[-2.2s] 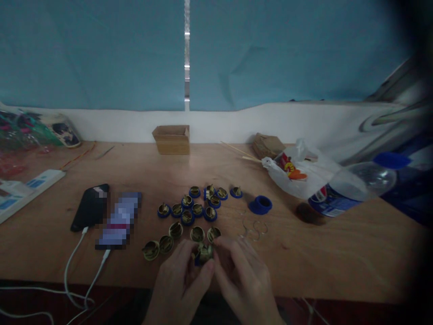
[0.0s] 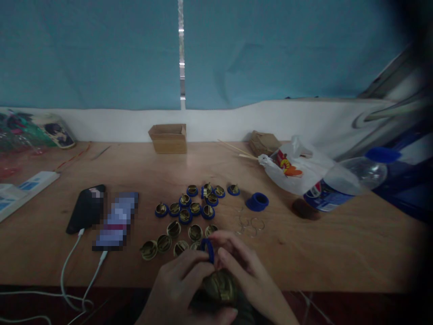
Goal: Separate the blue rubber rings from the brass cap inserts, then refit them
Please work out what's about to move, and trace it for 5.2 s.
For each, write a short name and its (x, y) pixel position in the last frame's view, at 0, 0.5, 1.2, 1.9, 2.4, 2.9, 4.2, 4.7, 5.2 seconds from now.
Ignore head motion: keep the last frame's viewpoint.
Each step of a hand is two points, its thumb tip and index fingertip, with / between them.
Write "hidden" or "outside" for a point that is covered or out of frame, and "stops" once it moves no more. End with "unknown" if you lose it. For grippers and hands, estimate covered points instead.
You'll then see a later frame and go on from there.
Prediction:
brass cap insert: (219, 287) (223, 292) (213, 283) (203, 276) (148, 221) (145, 226) stops
blue rubber ring: (208, 251) (212, 253) (263, 197) stops
brass cap insert: (161, 209) (161, 209) (161, 209) (161, 209) (161, 209) (161, 209) (193, 244) (201, 243) (203, 250)
blue rubber ring: (161, 211) (161, 211) (161, 211) (161, 211) (161, 211) (161, 211) (194, 236) (200, 236) (203, 244)
left hand: (223, 302)/(221, 273) (232, 316)/(226, 278) (207, 293)/(212, 274) (201, 283)/(204, 268) (155, 228)/(145, 225) (149, 228)/(145, 228) (202, 253)/(184, 229) (207, 264)/(191, 224) (215, 276)/(197, 237)
right hand: (218, 250)/(209, 240) (220, 248)/(214, 241) (262, 198)/(262, 190) (264, 200)/(268, 191) (271, 226)/(268, 221) (259, 232)/(255, 227) (207, 242)/(203, 238) (211, 246)/(210, 235) (218, 253)/(213, 241)

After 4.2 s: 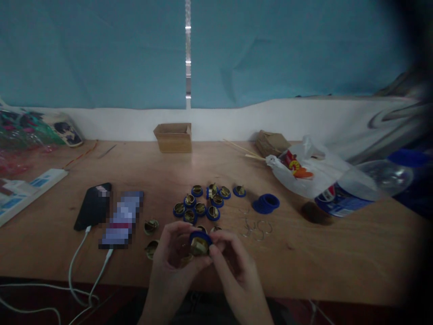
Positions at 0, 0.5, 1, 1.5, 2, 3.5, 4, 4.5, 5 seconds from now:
brass cap insert: (199, 246) (207, 246) (210, 255) (208, 260) (213, 257) (233, 242) (227, 236) (218, 252) (212, 260)
blue rubber ring: (200, 238) (206, 239) (210, 248) (207, 255) (216, 252) (221, 255) (247, 214) (231, 204) (231, 204)
left hand: (208, 256)/(190, 231) (213, 269)/(197, 227) (222, 282)/(204, 241) (222, 284)/(206, 248) (219, 273)/(210, 253) (197, 246)/(199, 242) (198, 248)/(207, 242) (208, 259)/(219, 238) (205, 264)/(217, 246)
right hand: (213, 246)/(209, 241) (218, 250)/(216, 239) (225, 258)/(220, 246) (221, 255)/(219, 252) (225, 252)/(220, 252) (240, 247)/(238, 253) (229, 237)/(233, 252) (214, 259)/(227, 269) (216, 262)/(222, 276)

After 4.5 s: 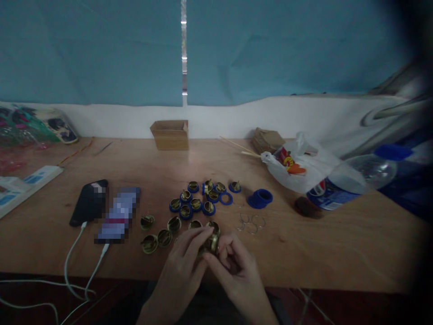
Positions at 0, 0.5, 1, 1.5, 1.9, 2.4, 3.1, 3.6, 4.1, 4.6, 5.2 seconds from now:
brass cap insert: (212, 244) (206, 251) (210, 252) (199, 241) (172, 233) (153, 236) (156, 233) (153, 233) (151, 232) (151, 232) (156, 202)
blue rubber ring: (226, 199) (226, 199) (226, 199) (226, 199) (226, 199) (223, 197) (280, 191) (267, 193) (265, 194) stops
left hand: (202, 251)/(213, 230) (200, 255)/(211, 238) (207, 260)/(216, 241) (193, 249)/(197, 230) (175, 240)/(171, 223) (161, 238)/(156, 221) (163, 236)/(159, 219) (162, 237)/(157, 221) (160, 235)/(155, 220) (161, 234)/(156, 220) (163, 205)/(163, 199)
right hand: (208, 251)/(220, 259) (210, 253)/(215, 266) (213, 248)/(220, 268) (234, 231)/(230, 258) (246, 218)/(241, 218) (225, 203)/(224, 205) (284, 184)/(279, 190) (273, 186)/(269, 189) (271, 187)/(269, 187) (271, 186)/(268, 189) (268, 211)/(265, 213)

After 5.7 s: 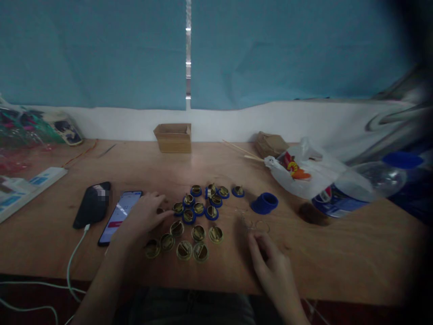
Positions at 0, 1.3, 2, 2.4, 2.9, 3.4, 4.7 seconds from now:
brass cap insert: (179, 208) (214, 255) (212, 259) (204, 258) (206, 259) (209, 260) (217, 258)
blue rubber ring: (179, 210) (212, 243) (209, 249) (204, 250) (206, 252) (210, 256) (206, 270)
left hand: (173, 210)/(170, 210) (209, 259)/(213, 238) (217, 281)/(209, 248) (217, 293)/(203, 247) (216, 292)/(207, 250) (213, 295)/(207, 249) (206, 256)/(206, 260)
right hand: (251, 236)/(247, 239) (227, 259)/(221, 243) (226, 263)/(223, 247) (220, 265)/(219, 249) (222, 262)/(221, 256) (222, 261)/(223, 263) (224, 257)/(227, 270)

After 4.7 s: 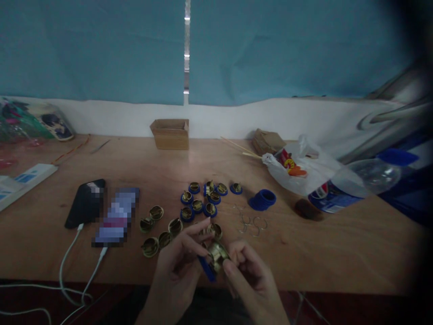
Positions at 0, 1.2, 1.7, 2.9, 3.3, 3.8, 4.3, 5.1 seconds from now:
brass cap insert: (218, 256) (206, 267) (196, 279) (187, 261) (184, 256) (171, 204) (168, 204) (170, 207)
blue rubber ring: (207, 268) hidden hidden hidden hidden hidden hidden (232, 244)
left hand: (207, 254)/(207, 259) (204, 273)/(210, 265) (202, 298)/(205, 280) (185, 271)/(186, 250) (186, 265)/(186, 247) (178, 208)/(172, 200) (169, 205)/(169, 206) (218, 241)/(224, 234)
right hand: (225, 255)/(228, 268) (197, 288)/(223, 305) (200, 306)/(214, 308) (250, 227)/(249, 233) (246, 227)/(243, 228) (248, 225)/(244, 227) (249, 225)/(244, 227) (227, 257)/(229, 230)

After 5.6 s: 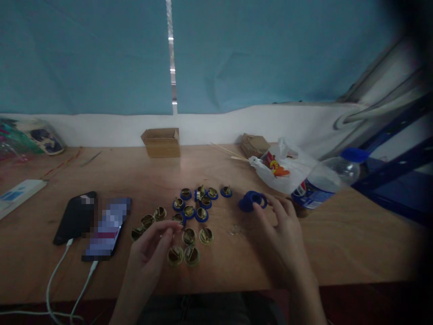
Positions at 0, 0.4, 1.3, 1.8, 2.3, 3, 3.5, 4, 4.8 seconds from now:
brass cap insert: (178, 219) (178, 219) (178, 219) (175, 217) (181, 253) (193, 254) (204, 264) (205, 260) (200, 246)
blue rubber ring: (179, 221) (179, 221) (179, 221) (185, 230) (191, 240) (194, 248) (207, 263) (211, 264) (202, 249)
left hand: (173, 229)/(178, 226) (153, 226)/(155, 225) (172, 219)/(171, 213) (177, 215)/(175, 214) (184, 255)/(181, 236) (184, 261)/(193, 243) (196, 269)/(209, 254) (191, 272)/(201, 261) (185, 255)/(191, 248)
right hand: (256, 204)/(259, 194) (253, 198)/(255, 190) (252, 199)/(261, 189) (268, 217)/(276, 208) (187, 264)/(191, 235) (206, 257)/(202, 243) (218, 264)/(216, 256) (217, 266)/(210, 260) (206, 255)/(208, 244)

